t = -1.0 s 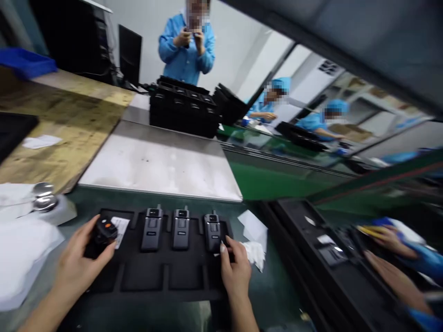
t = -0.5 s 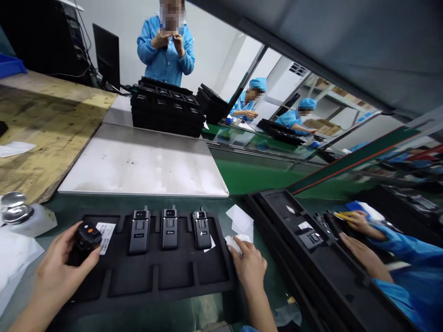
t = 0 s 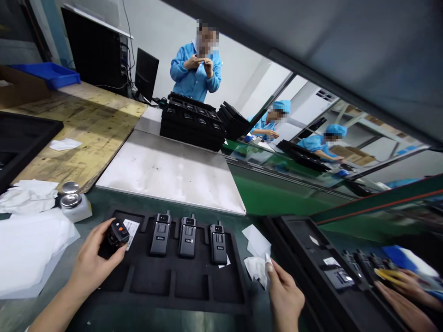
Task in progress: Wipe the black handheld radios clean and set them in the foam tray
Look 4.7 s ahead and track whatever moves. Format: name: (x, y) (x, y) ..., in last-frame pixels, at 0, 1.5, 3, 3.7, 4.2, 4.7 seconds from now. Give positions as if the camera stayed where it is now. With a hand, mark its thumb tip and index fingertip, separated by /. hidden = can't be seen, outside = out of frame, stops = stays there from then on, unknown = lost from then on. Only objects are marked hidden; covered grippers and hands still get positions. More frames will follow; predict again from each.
small white wiping cloth: (256, 269) (256, 268) (275, 292) (264, 302) (202, 286) (118, 255)
right hand: (270, 263)/(269, 262) (268, 268)/(265, 268) (326, 331)/(320, 324) (276, 298)/(265, 285) unknown

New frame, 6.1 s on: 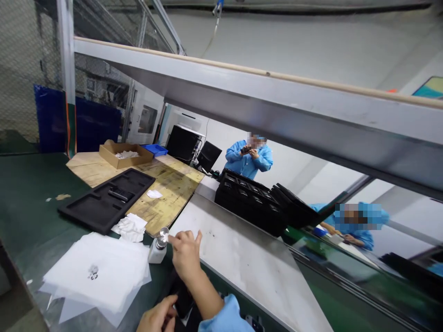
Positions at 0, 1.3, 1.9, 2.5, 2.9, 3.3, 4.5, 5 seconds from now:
black handheld radio: (192, 253) outside (188, 310) (202, 285) (194, 283) stops
black handheld radio: (224, 321) (224, 321) (224, 321) (224, 321) (226, 331) outside (224, 322) (224, 322)
small white wiping cloth: (165, 236) (214, 306) (195, 300) (265, 326) outside outside hidden outside
left hand: (171, 319)/(179, 300) (182, 328)/(189, 274) (176, 326)/(185, 273) (196, 287)/(196, 251) (238, 324)/(230, 276) outside/(240, 312) outside/(262, 295) outside
right hand: (178, 243)/(167, 239) (230, 316)/(216, 309) (210, 301)/(193, 298) outside/(269, 327) outside outside unknown

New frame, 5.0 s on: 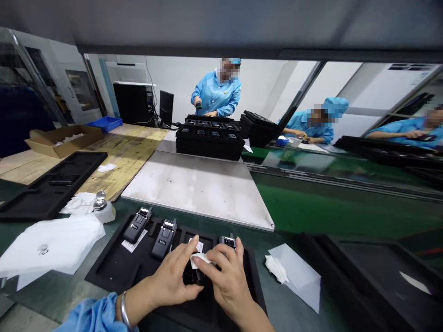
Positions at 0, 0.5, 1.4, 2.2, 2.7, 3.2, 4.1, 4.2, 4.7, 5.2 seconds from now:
black handheld radio: (137, 226) (137, 226) (137, 226) (137, 226) (137, 226) (138, 224) (141, 213) (141, 215) (142, 221) (138, 223)
black handheld radio: (193, 268) (193, 262) (195, 247) (195, 247) (195, 247) (195, 247) (194, 235) (193, 234) (197, 240) (196, 243)
black handheld radio: (228, 247) (228, 247) (240, 268) (246, 265) (235, 267) (231, 261) stops
small white wiping cloth: (199, 260) (225, 261) (272, 275) (280, 274) (285, 273) stops
left hand: (195, 284)/(194, 239) (195, 269)/(192, 229) (243, 282)/(240, 230) (248, 280)/(241, 231) (215, 282)/(223, 257) (138, 238)/(131, 217) (134, 216)/(140, 218) (135, 216)/(141, 218) (136, 222)/(142, 224) (129, 258)/(134, 249)
right hand: (218, 264)/(200, 261) (238, 264)/(222, 258) (279, 286)/(269, 269) (308, 274)/(294, 261) unknown

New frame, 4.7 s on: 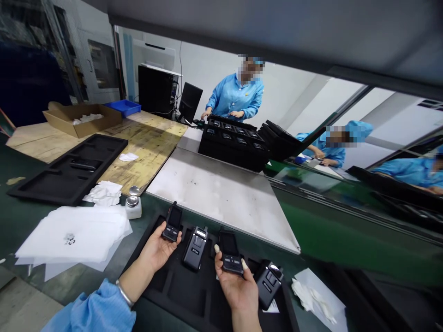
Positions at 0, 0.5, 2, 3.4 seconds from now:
black handheld radio: (230, 253) (231, 256) (231, 256) (254, 286)
left hand: (167, 223)/(173, 226) (166, 264)/(166, 252) (188, 273)/(187, 263) (183, 275)/(187, 266)
right hand: (239, 257)/(227, 248) (273, 321)/(271, 311) (286, 327)/(277, 313) (275, 300)/(235, 266)

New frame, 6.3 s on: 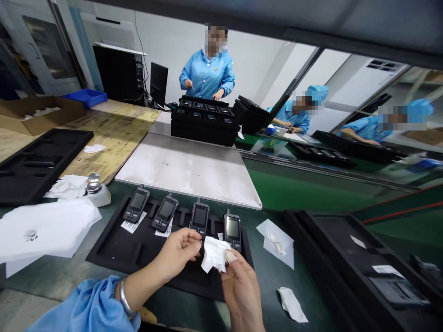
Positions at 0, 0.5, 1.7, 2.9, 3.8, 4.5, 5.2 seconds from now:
crumpled white wiping cloth: (215, 255) (203, 253) (188, 239) (176, 251) (176, 257) (181, 258) (181, 250)
left hand: (206, 244)/(202, 242) (193, 246)/(190, 252) (185, 234)/(191, 244) (176, 239)/(183, 244) (168, 280)/(175, 270) (175, 267)/(182, 268) (170, 246)/(176, 222)
right hand: (227, 251)/(222, 247) (215, 256)/(212, 250) unknown

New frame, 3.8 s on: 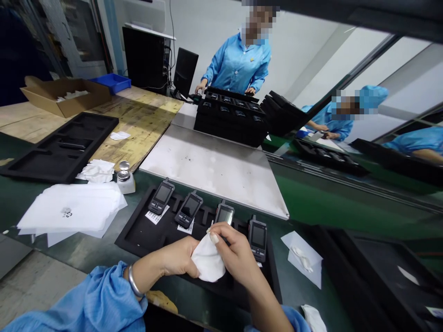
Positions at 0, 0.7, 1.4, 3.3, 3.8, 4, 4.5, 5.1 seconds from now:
black handheld radio: (188, 209) (188, 209) (188, 209) (188, 208) (173, 227) (170, 228) (171, 233) (191, 202)
crumpled white wiping cloth: (208, 258) (212, 259) (212, 251) hidden (200, 222) (173, 215) (183, 213) (223, 240)
left hand: (200, 279)/(207, 270) (210, 270)/(213, 269) (205, 247)/(206, 221) (197, 206)/(188, 180) (162, 223)/(173, 199) (158, 222)/(173, 202) (162, 225)/(176, 206) (200, 202)/(191, 181)
right hand: (214, 234)/(210, 240) (221, 228)/(215, 241) (229, 250)/(229, 228) unknown

